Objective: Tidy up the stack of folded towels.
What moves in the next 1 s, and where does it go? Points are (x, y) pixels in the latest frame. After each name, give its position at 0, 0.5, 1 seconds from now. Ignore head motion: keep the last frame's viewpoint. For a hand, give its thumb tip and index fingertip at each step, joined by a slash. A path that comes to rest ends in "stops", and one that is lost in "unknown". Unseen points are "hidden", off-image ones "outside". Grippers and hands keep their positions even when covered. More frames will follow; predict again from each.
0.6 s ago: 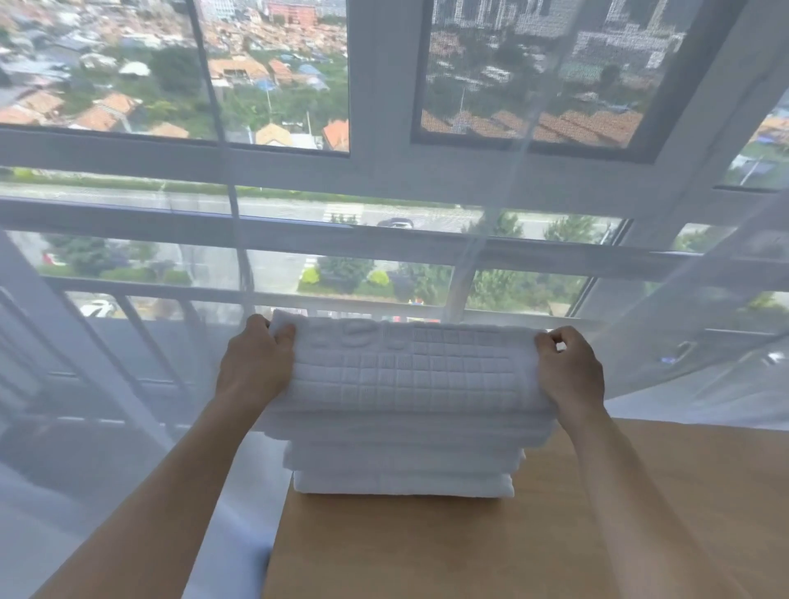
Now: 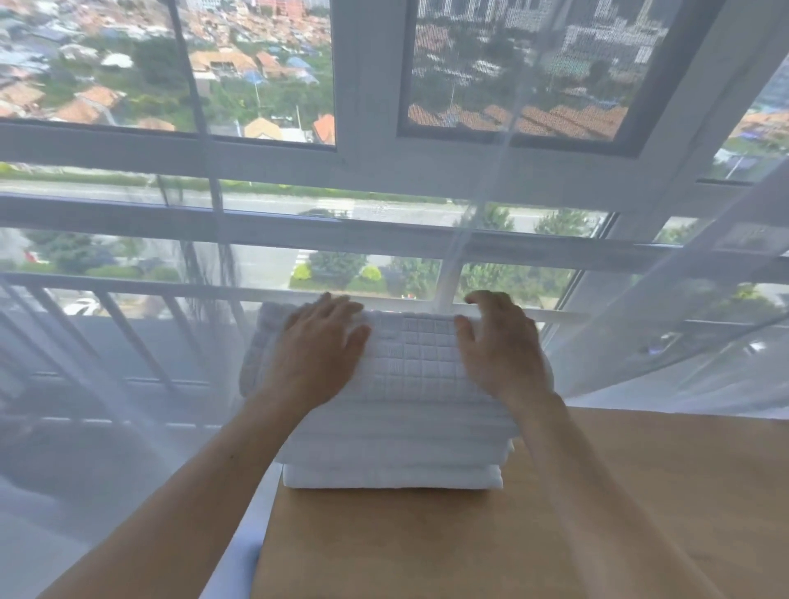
left hand: (362, 322)/(357, 299) (315, 315)/(303, 325) (317, 312)/(306, 325)
right hand: (464, 313)/(468, 296) (467, 323)/(476, 328) (469, 323)/(469, 329)

